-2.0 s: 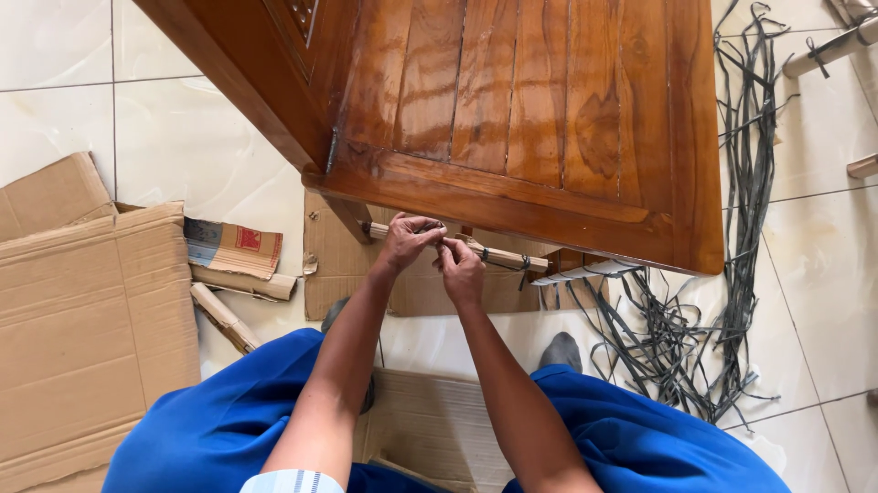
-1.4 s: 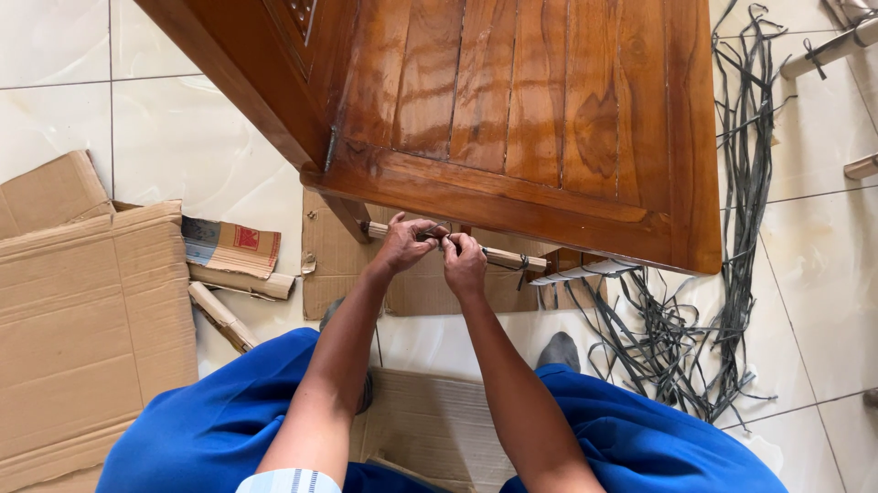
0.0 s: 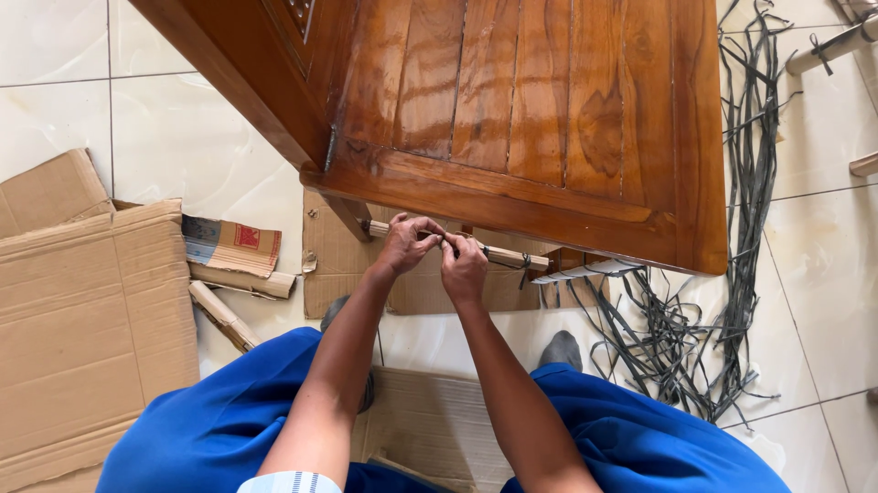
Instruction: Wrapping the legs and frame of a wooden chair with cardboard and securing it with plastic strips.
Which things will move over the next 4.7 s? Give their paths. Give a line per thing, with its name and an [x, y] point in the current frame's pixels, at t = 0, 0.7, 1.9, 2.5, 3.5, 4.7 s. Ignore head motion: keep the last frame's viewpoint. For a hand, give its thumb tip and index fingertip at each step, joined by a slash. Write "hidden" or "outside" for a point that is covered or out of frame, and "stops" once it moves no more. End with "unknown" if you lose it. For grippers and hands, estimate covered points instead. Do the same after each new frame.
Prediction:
right hand: [442, 244]/[442, 238] [442, 247]/[441, 242] [441, 245]/[438, 240] [438, 247]/[438, 244] [439, 263]/[435, 270] [438, 274]/[434, 285]

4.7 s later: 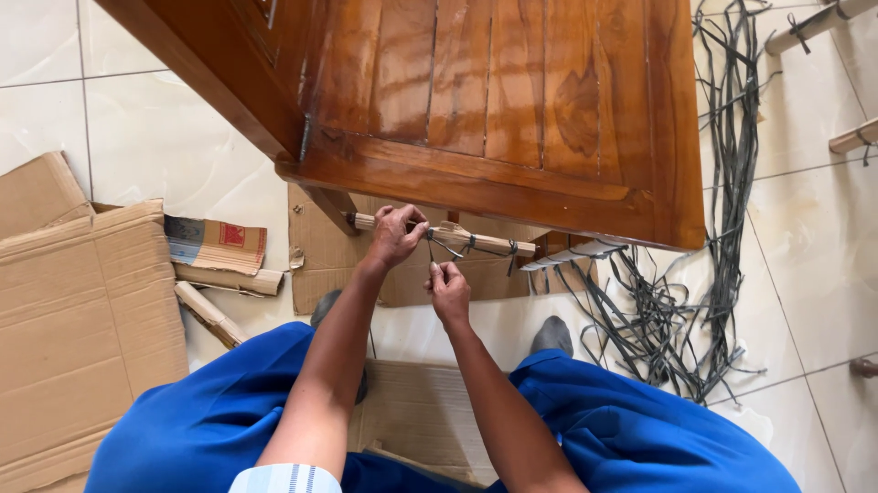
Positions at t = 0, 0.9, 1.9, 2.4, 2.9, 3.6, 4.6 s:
dark plastic strip: [429, 238] [450, 237] stops
dark plastic strip: hidden hidden hidden hidden [612, 290] [494, 284] [451, 284]
left hand: [428, 226]/[425, 223] [444, 292]/[430, 269] [460, 326]/[462, 307] [460, 328]/[464, 307] [459, 325]/[463, 306] [477, 295]/[472, 292] [391, 226]/[393, 211]
right hand: [433, 265]/[429, 277] [485, 291]/[480, 292] [596, 303]/[600, 300] [614, 305]/[613, 297] [607, 292]/[610, 290] [493, 299]/[492, 299] [460, 298]/[463, 305]

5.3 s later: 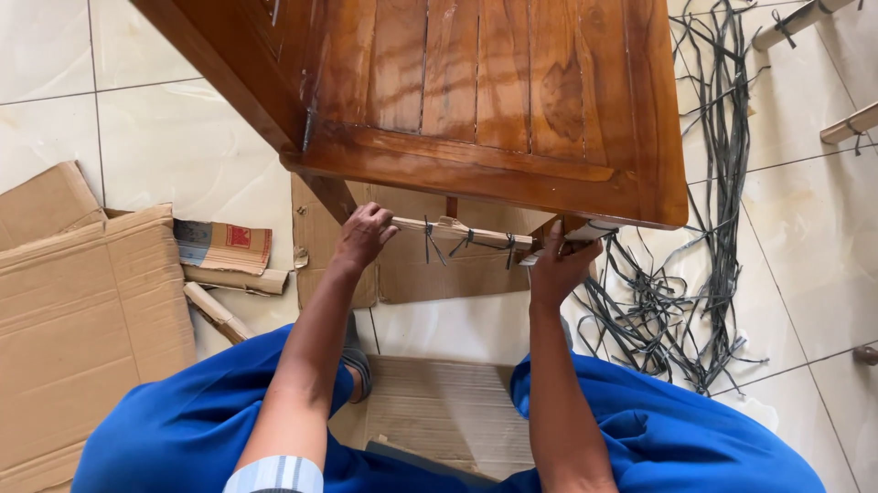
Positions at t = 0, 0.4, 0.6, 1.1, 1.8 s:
varnished wooden chair: [461, 99] [470, 95] [478, 80] [483, 70] [477, 83]
dark plastic strip: [530, 257] [523, 262] [539, 235] [560, 212] [487, 266]
left hand: [394, 229]/[391, 218] [400, 228]/[394, 218] [410, 224]/[399, 216] [422, 228]/[415, 220] [428, 238]/[422, 228]
right hand: [558, 221]/[593, 229] [565, 209]/[604, 219] [573, 195]/[615, 203] [581, 174]/[619, 174] [487, 282]/[487, 279]

